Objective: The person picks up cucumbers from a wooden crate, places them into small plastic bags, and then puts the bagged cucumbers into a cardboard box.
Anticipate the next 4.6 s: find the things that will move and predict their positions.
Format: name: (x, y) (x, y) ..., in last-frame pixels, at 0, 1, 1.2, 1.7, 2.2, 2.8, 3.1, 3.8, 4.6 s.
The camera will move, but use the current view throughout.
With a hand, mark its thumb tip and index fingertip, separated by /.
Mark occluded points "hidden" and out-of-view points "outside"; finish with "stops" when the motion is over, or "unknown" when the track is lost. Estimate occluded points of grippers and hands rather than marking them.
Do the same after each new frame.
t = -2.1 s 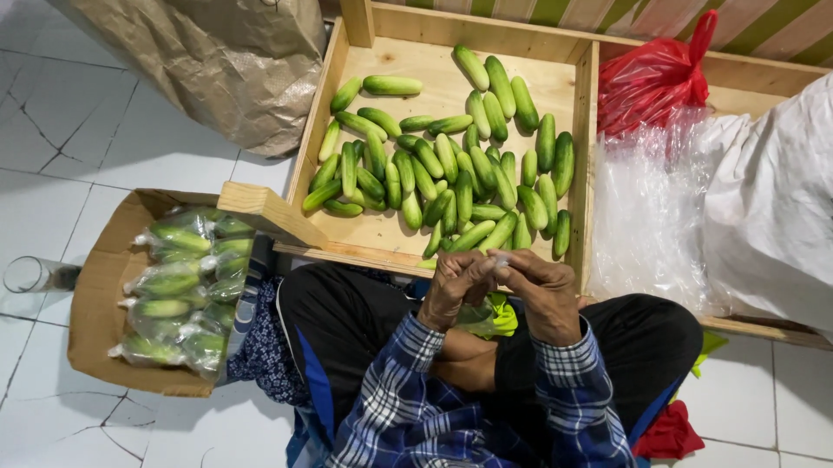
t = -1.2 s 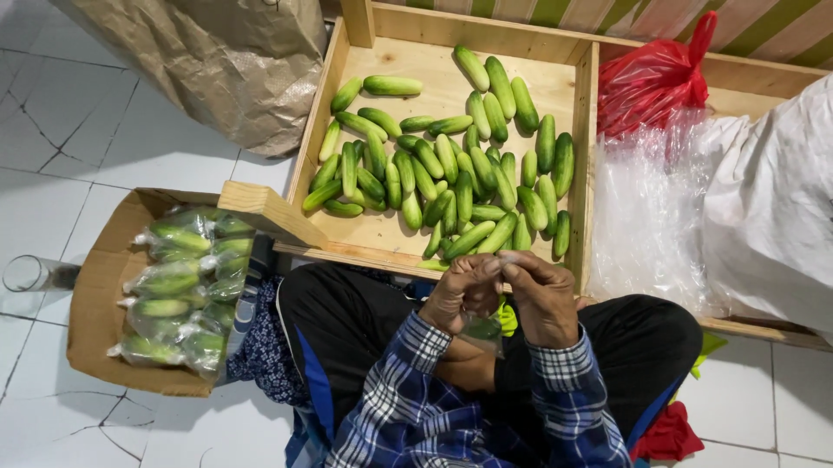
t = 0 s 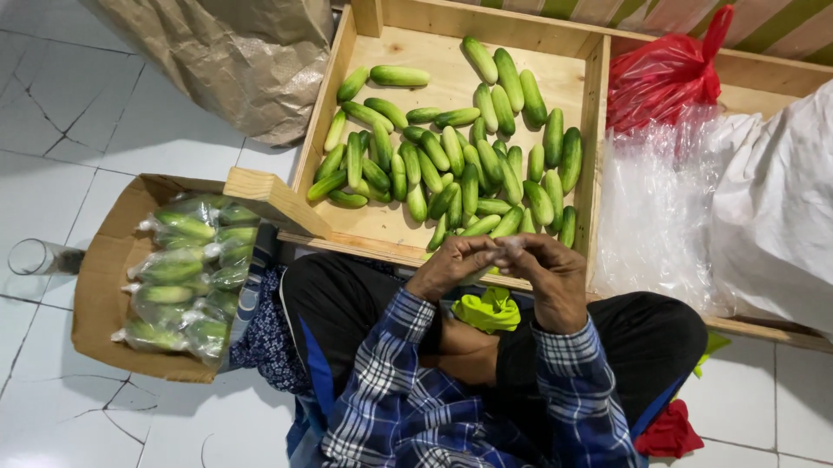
cucumber in a knotted clear bag: (479, 268) (450, 257) (444, 255) (437, 254) (437, 252) (452, 274) (433, 281) (441, 247) (431, 280)
left hand: (501, 250)/(505, 263) (449, 278)/(461, 277) (449, 283)/(456, 282) (447, 284)/(451, 284) (441, 286)/(441, 283) (453, 254)/(451, 248) (410, 254)/(418, 240) (431, 235)/(433, 229) (422, 271)/(417, 266)
right hand: (507, 247)/(508, 240) (479, 320)/(478, 319) (478, 322)/(476, 320) (472, 318)/(471, 315) (468, 319)/(467, 315) (465, 268)/(459, 264) (428, 254)/(427, 250) (455, 236)/(453, 229) (429, 267)/(430, 257)

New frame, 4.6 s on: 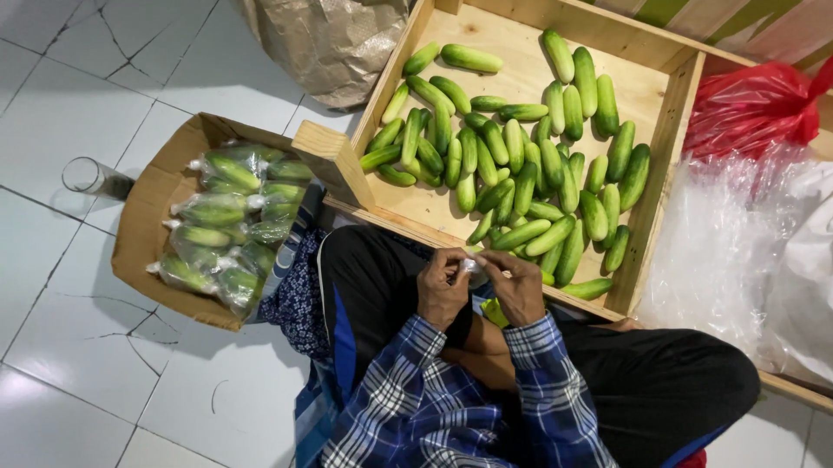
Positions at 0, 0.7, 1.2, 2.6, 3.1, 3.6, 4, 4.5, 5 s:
cucumber in a knotted clear bag: (474, 274) (478, 293) (472, 321) (432, 327) (340, 306) (219, 254) (190, 251) (181, 251) (189, 256)
left hand: (467, 264)/(463, 257) (472, 295)/(477, 284) (467, 307)/(466, 300) (412, 320)/(412, 311) (278, 300)/(290, 295) (198, 254)/(173, 269) (169, 256)/(143, 262) (192, 252)/(156, 251) (230, 254)/(199, 243)
right hand: (474, 261)/(477, 251) (480, 299)/(481, 287) (475, 319)/(471, 316) (439, 324)/(446, 299) (359, 311)/(363, 274) (251, 271)/(266, 220) (238, 279)/(225, 252) (247, 273)/(230, 246) (272, 259)/(268, 246)

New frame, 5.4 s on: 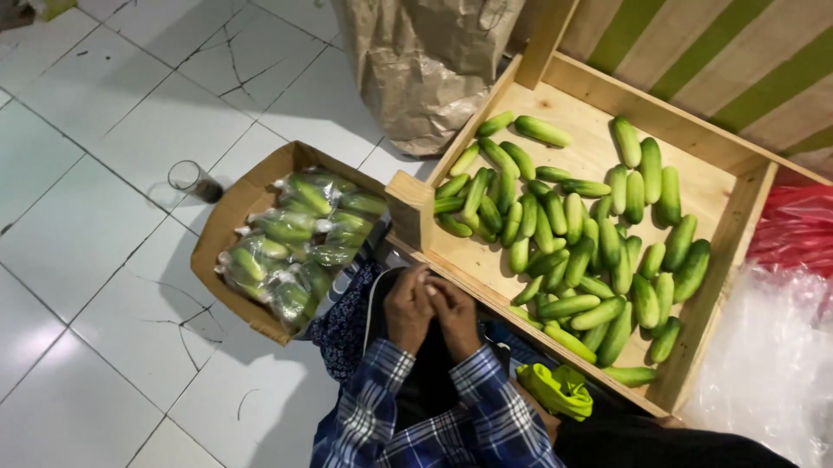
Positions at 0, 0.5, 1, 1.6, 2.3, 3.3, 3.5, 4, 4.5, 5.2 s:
green cucumber: (476, 192) (476, 192) (476, 192) (484, 224) (574, 318) (532, 322) (531, 324) (531, 328) (569, 386) (557, 384)
neon yellow-green cloth: (556, 390) (556, 390) (556, 390) (556, 390) (556, 390) (540, 378) (531, 380) (580, 390) (609, 364) (600, 371)
left hand: (418, 273)/(428, 266) (464, 248)/(465, 236) (479, 213)/(463, 196) (474, 239)/(470, 230) (579, 330)/(580, 305) (526, 297)/(538, 298) (525, 299)/(541, 299) (528, 303)/(537, 294) (576, 359)/(583, 351) (559, 351)/(567, 340)
right hand: (429, 288)/(425, 275) (477, 273)/(482, 259) (485, 251)/(482, 215) (488, 267)/(499, 238) (577, 336)/(590, 314) (537, 387)/(534, 364) (532, 386)/(530, 378) (581, 393)/(626, 374) (616, 370)/(629, 352) (600, 422)/(601, 374)

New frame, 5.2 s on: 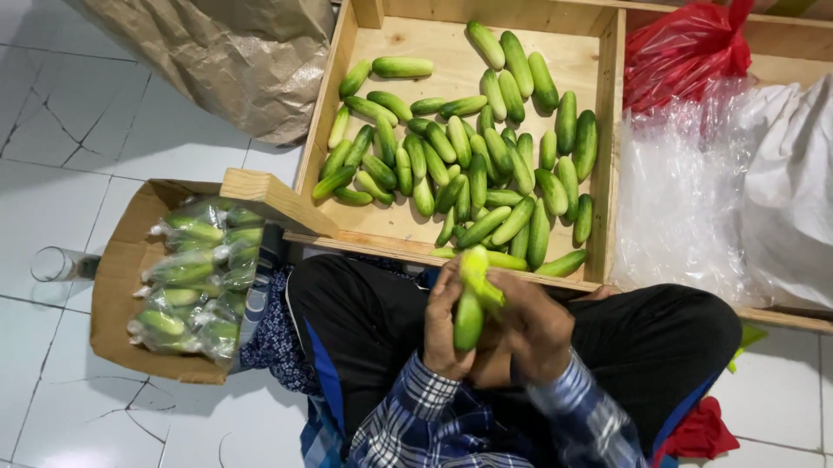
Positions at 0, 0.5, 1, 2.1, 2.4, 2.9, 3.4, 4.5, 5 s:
green cucumber: (470, 306) (479, 313) (486, 325) (486, 302) (492, 321) (485, 298) (488, 295) (575, 232) (611, 222)
neon yellow-green cloth: (482, 279) (501, 280) (506, 289) (475, 336) (508, 264) (473, 328) (511, 262) hidden (492, 300)
left hand: (461, 274)/(468, 261) (473, 281)/(477, 260) (482, 288)/(492, 272) (471, 284)/(487, 291) (480, 286)/(488, 272) (473, 276)/(484, 274) (486, 262)/(495, 256) (589, 210)/(584, 216) (627, 204)/(619, 208)
right hand: (498, 327)/(491, 281) (511, 291)/(513, 264) (518, 287)/(517, 268) (508, 355)/(490, 336) (524, 281)/(524, 262) (500, 347)/(489, 328) (521, 272)/(523, 252) (638, 226)/(642, 217) (656, 221)/(674, 209)

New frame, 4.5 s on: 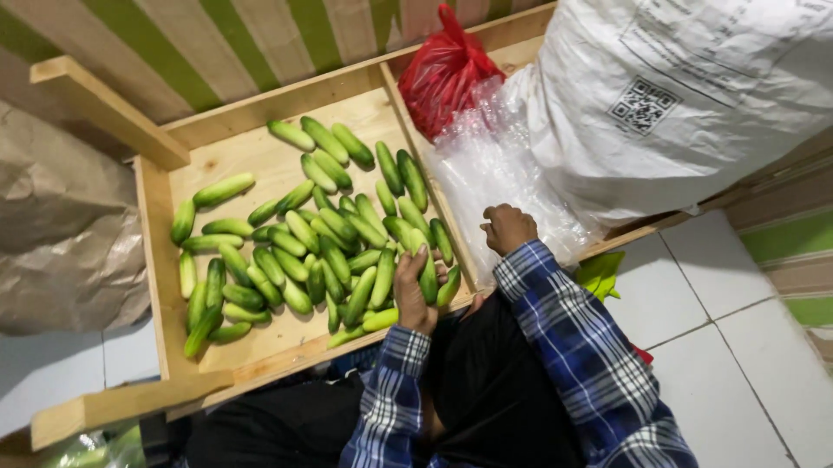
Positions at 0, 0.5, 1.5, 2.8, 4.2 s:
green cucumber: (426, 269) (466, 232) (470, 234) (372, 305) (375, 311)
small clear plastic bag: hidden hidden (500, 182) (402, 262) (305, 302)
left hand: (424, 246)/(426, 251) (468, 213)/(466, 217) (481, 217)/(474, 217) (373, 290)/(373, 273) (303, 321)/(284, 324)
right hand: (485, 226)/(486, 216) (501, 211)/(511, 193) (498, 186)/(509, 187) (420, 249)/(420, 249) (364, 333)/(372, 313)

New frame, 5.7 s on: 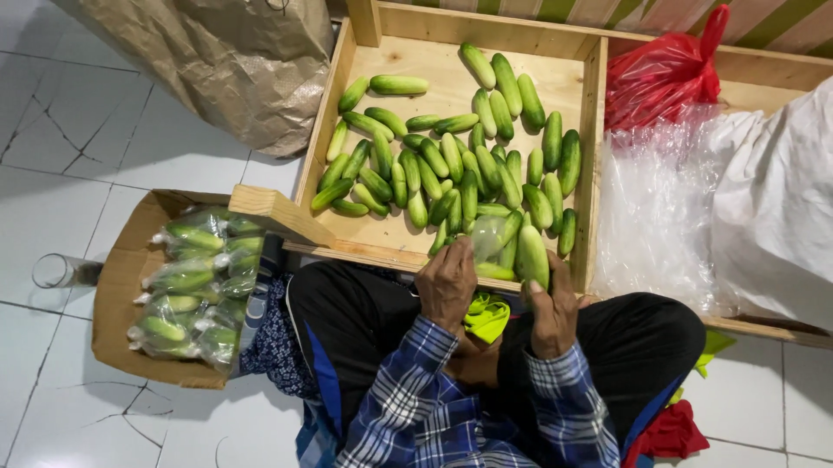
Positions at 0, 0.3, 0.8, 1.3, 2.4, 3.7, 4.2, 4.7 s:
green cucumber: (532, 260) (510, 265) (500, 247) (498, 267) (490, 274) (504, 266) stops
small clear plastic bag: (487, 238) (489, 234) (473, 239) (501, 261) (491, 261) (508, 264) stops
left hand: (468, 242)/(468, 240) (480, 237)/(479, 229) (498, 232)/(505, 224) (510, 237)/(520, 230) (490, 251)/(482, 231) (490, 262)/(499, 253) (473, 249)/(497, 217) (479, 242)/(498, 241)
right hand: (533, 272)/(540, 245) (513, 286)/(518, 256) (504, 264)/(507, 237) (508, 252)/(535, 216) (512, 243)/(513, 238) (544, 275)/(539, 275) (533, 260)/(542, 247) (564, 244)/(552, 238)

